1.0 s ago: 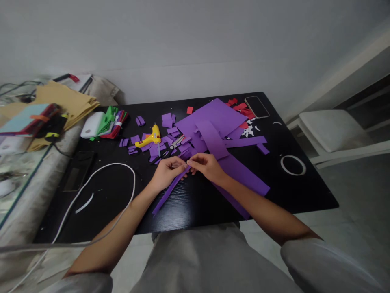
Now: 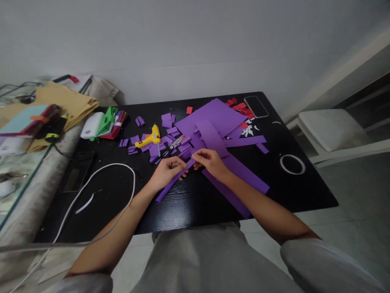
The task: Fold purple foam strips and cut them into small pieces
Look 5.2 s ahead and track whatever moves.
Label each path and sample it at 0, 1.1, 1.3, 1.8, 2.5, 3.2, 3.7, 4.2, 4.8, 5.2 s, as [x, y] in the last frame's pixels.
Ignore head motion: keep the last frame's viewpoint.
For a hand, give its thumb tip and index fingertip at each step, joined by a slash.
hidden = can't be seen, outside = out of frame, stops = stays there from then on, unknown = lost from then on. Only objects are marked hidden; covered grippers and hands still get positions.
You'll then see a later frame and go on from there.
long folded purple strip: [177, 177] [182, 169] [183, 169] [184, 168] [184, 168] [182, 171] [181, 172] [181, 170] [183, 167] [184, 166]
right hand: [191, 155]/[194, 159] [192, 155]/[196, 159] [187, 161]/[190, 166] [187, 162]/[189, 166] [187, 161]/[189, 163] [188, 160]/[189, 160] [187, 162]/[188, 160] [189, 158]/[191, 159] [193, 152]/[195, 154] [194, 152]/[194, 152]

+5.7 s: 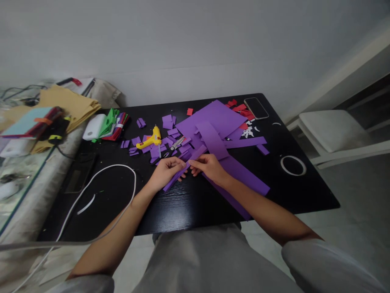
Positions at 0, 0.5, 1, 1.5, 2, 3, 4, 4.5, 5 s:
long folded purple strip: [186, 167] [190, 162] [191, 161] [193, 160] [197, 157] [199, 154] [202, 152] [203, 151] [204, 150]

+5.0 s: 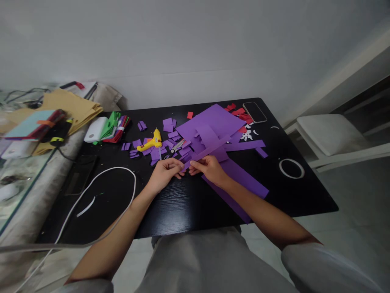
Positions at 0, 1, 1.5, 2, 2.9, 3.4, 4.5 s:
long folded purple strip: [204, 153] [201, 156] [203, 153] [200, 153] [189, 164] [187, 168] [189, 164]
right hand: [189, 162]/[190, 166] [189, 162]/[190, 166] [189, 162]/[190, 166] [189, 162]/[192, 166] [188, 165]/[190, 167] [190, 161]/[194, 165] [193, 156]/[196, 161]

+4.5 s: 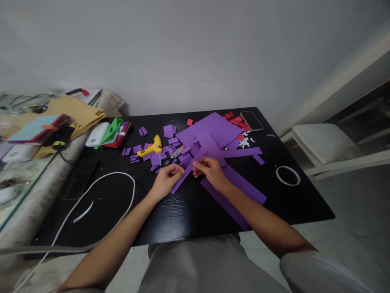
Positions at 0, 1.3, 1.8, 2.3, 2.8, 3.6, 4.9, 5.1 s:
left hand: [186, 172]/[184, 174] [189, 176]/[188, 169] [188, 176]/[185, 171] [191, 177]/[184, 174] [189, 179]/[191, 174] [187, 173]/[180, 174] [189, 176]/[184, 175] [189, 176]/[184, 175]
right hand: [192, 162]/[196, 167] [189, 169]/[187, 165] [188, 169]/[191, 167] [187, 171]/[189, 167] [188, 171]/[189, 167] [197, 158]/[195, 159] [191, 164]/[193, 163] [192, 164]/[193, 164]

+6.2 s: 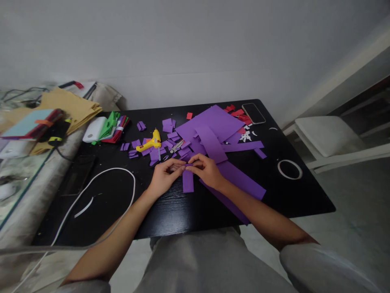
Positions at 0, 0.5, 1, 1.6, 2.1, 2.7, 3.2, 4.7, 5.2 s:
long folded purple strip: [188, 179] [189, 178] [189, 177] [189, 181] [188, 180] [176, 165] [176, 163] [181, 161] [181, 160]
left hand: [186, 168]/[186, 164] [186, 167]/[184, 165] [186, 167]/[184, 165] [185, 167]/[183, 169] [185, 167]/[183, 169] [167, 154]/[167, 157] [166, 154]/[165, 157] [169, 157]/[167, 162] [164, 153]/[165, 161]
right hand: [186, 168]/[189, 164] [187, 166]/[187, 162] [187, 166]/[188, 165] [186, 168]/[187, 169] [185, 171]/[186, 174] [186, 170]/[188, 169] [186, 168]/[189, 168] [195, 161]/[191, 161] [191, 160]/[192, 158]

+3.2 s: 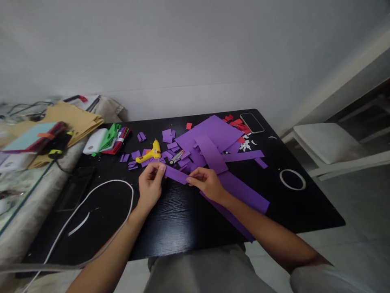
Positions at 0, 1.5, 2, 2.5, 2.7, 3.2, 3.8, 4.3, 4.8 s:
long folded purple strip: [176, 175] [181, 173] [181, 172] [184, 171] stops
left hand: [166, 166]/[165, 169] [169, 168]/[167, 174] [164, 165]/[165, 173] [174, 170]/[173, 169] [174, 170]/[173, 169] [175, 169]/[173, 170] [174, 169]/[172, 170] [174, 172]/[175, 171] [172, 169]/[171, 169]
right hand: [186, 179]/[189, 179] [195, 172]/[191, 172] [191, 171]/[192, 169] [192, 170]/[193, 168] [194, 167]/[194, 166] [194, 167]/[194, 167] [193, 169]/[197, 165] stops

